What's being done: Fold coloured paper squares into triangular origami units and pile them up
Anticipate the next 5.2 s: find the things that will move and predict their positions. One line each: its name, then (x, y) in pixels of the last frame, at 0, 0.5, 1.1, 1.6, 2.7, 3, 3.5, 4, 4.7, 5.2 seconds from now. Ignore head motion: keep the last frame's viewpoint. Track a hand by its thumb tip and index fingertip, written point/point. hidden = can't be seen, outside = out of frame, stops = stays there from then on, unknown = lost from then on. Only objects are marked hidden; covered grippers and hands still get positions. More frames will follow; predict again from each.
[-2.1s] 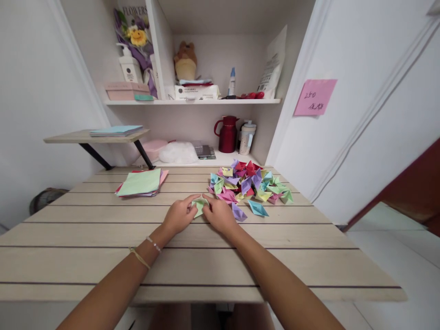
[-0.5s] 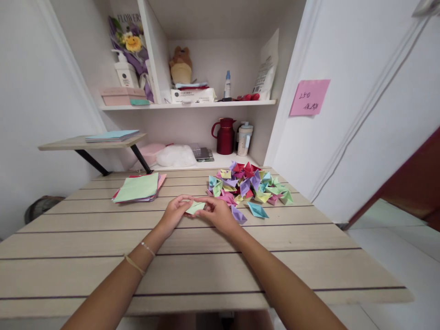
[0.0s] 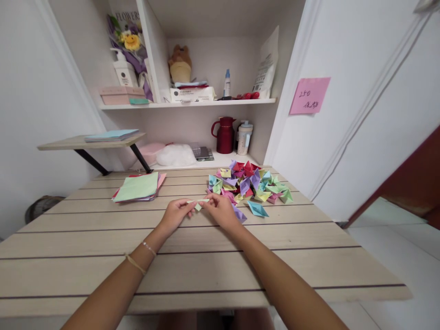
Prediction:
left hand: (196, 204)/(196, 210) (198, 206)/(201, 203) (199, 208)/(199, 199) (199, 207)/(196, 204) (197, 209)/(200, 205) (198, 210)/(201, 205) (198, 212)/(202, 206) (193, 200)/(192, 196) (195, 203)/(191, 203) (188, 195)/(188, 195)

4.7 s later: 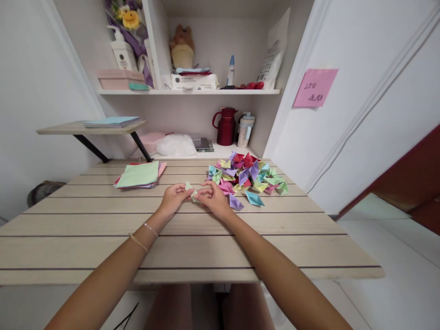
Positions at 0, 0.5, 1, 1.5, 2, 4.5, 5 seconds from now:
light green folded origami boat: (192, 192) (196, 186) (212, 171) (226, 165) (220, 172) hidden hidden
light green paper square: (139, 174) (139, 174) (139, 174) (138, 173) (138, 173) (194, 184) (196, 183)
left hand: (194, 191)/(190, 192) (188, 184)/(188, 183) (170, 180)/(167, 171) (149, 183)/(150, 184) (153, 182)/(150, 179) (183, 192)/(178, 180) (189, 193)/(186, 184)
right hand: (196, 197)/(199, 187) (203, 190)/(203, 185) (220, 179)/(216, 177) (234, 172)/(231, 168) (228, 175)/(225, 173) (210, 195)/(205, 180) (207, 187)/(210, 194)

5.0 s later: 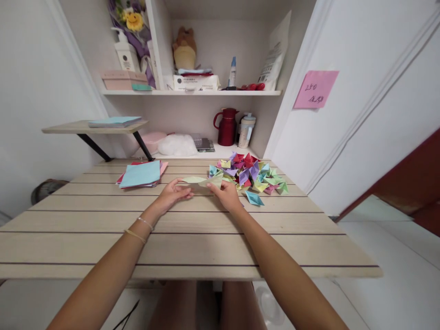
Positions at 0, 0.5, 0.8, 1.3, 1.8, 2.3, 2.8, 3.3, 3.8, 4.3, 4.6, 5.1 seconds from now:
light green paper square: (197, 182) (198, 183) (202, 178) (194, 179) (198, 182) (194, 181) (201, 183) (198, 184) (196, 184) (198, 187) (197, 187) (195, 197)
left hand: (190, 192)/(188, 184) (191, 193)/(190, 187) (189, 185)/(180, 185) (190, 186)/(191, 182) (196, 193)/(194, 190) (192, 187)/(183, 175) (194, 188)/(194, 192) (193, 189)/(195, 183) (194, 190)/(190, 177) (196, 191)/(197, 186) (190, 182)/(199, 185) (193, 187)/(197, 189)
right hand: (208, 186)/(211, 193) (209, 191)/(208, 190) (215, 182)/(213, 176) (202, 199)/(198, 181) (206, 186)/(204, 187) (204, 189)/(202, 188) (205, 189)/(206, 188) (199, 198)/(200, 192) (205, 189)/(206, 182) (204, 191)/(204, 190) (204, 191)/(206, 192) (202, 193)/(204, 197)

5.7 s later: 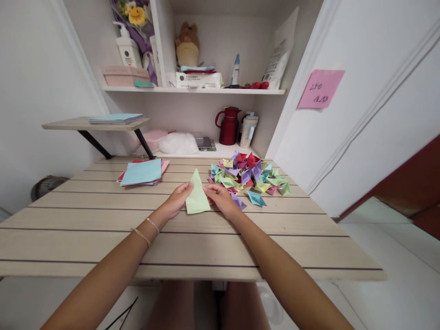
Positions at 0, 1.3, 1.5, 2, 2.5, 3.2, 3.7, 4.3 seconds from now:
right hand: (204, 190)/(203, 192) (204, 192)/(204, 189) (210, 190)/(206, 187) (202, 200)/(198, 195) (199, 199)/(197, 197) (210, 188)/(209, 186) (203, 193)/(203, 190) (199, 199)/(199, 190)

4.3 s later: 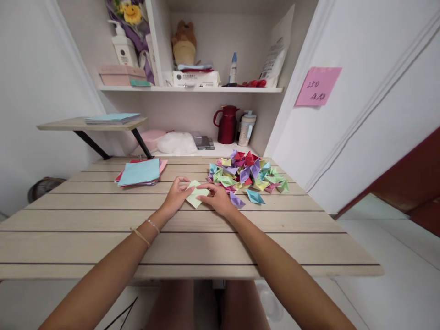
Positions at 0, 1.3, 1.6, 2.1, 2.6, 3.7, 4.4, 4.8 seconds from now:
light green paper square: (197, 194) (201, 191) (200, 190) (201, 192) (202, 189) (197, 185) (202, 188) (202, 189)
left hand: (195, 188)/(189, 182) (196, 189)/(195, 192) (196, 189)/(196, 193) (198, 195)/(200, 192) stops
right hand: (198, 199)/(198, 189) (207, 185)/(206, 185) (208, 185)/(206, 187) (202, 190)/(204, 188) (202, 191)/(205, 183) (201, 195)/(199, 186) (203, 193)/(203, 187) (205, 193)/(203, 192)

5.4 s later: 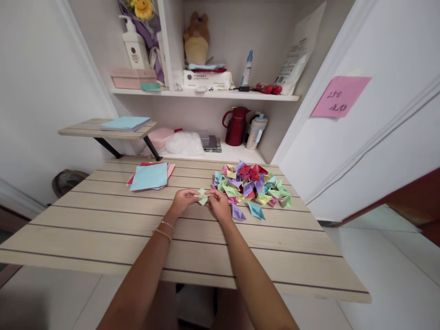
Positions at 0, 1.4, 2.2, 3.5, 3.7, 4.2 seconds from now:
right hand: (209, 197)/(205, 195) (205, 198)/(205, 196) (206, 195)/(203, 196) (202, 200)/(202, 198) (202, 203)/(201, 196) (207, 200)/(204, 194)

